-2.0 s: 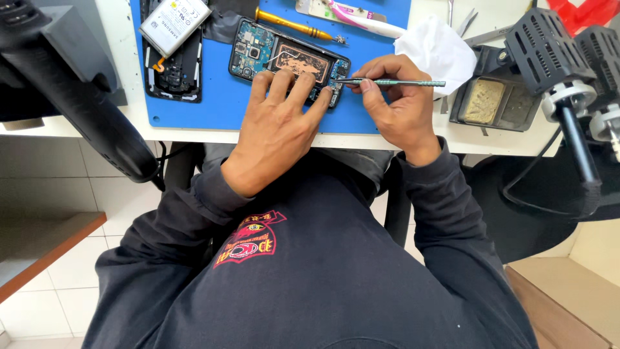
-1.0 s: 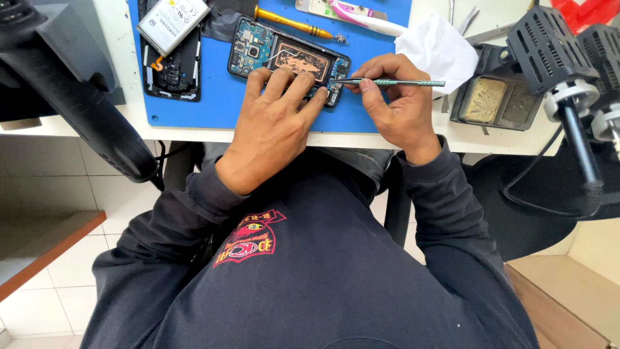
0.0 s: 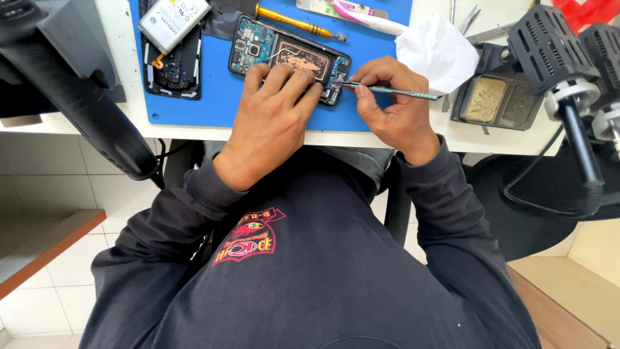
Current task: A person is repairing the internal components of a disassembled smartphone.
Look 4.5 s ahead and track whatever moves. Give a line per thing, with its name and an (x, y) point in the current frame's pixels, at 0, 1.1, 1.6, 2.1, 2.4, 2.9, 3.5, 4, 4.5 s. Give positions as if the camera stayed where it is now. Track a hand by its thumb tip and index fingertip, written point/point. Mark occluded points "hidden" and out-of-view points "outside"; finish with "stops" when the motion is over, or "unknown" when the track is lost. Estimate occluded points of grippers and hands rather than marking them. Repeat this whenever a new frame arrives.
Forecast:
slim metal pry tool with green patterned handle: (387, 90) (379, 100) (376, 102) (376, 106) (375, 107) (362, 123) stops
left hand: (300, 94)/(313, 88) (290, 94)/(305, 91) (293, 93)/(304, 93) (293, 93)/(306, 91) (292, 96)/(302, 99) stops
right hand: (359, 85)/(364, 87) (353, 94)/(359, 95) (350, 94)/(356, 96) (351, 98)/(357, 100) (350, 98)/(356, 102) (341, 111)/(349, 113) stops

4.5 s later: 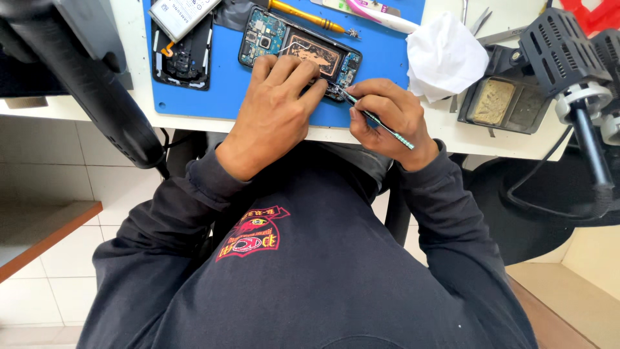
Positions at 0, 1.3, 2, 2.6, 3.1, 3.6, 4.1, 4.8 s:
slim metal pry tool with green patterned handle: (374, 117) (378, 103) (380, 102) (385, 99) (389, 93) (393, 82) stops
right hand: (353, 107)/(359, 107) (360, 94)/(364, 93) (360, 94)/(364, 93) (363, 92)/(365, 89) (363, 86)/(368, 85) (365, 81)/(370, 76) stops

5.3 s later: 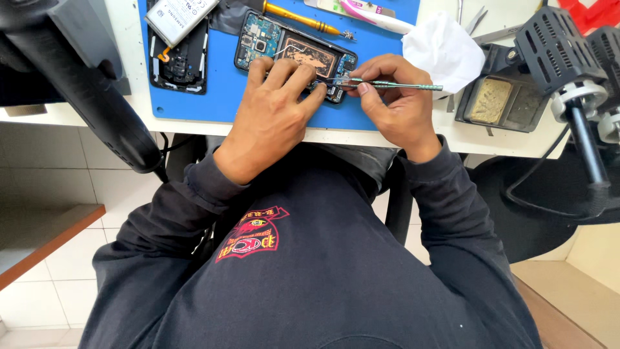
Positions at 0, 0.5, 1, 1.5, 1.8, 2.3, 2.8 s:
slim metal pry tool with green patterned handle: (389, 84) (384, 102) (382, 100) (383, 103) (386, 101) (389, 98) (392, 97)
right hand: (360, 82)/(365, 80) (357, 96)/(362, 94) (357, 93)/(360, 94) (358, 94)/(361, 95) (360, 93)/(363, 96) (363, 90)/(365, 94) (364, 87)/(366, 93)

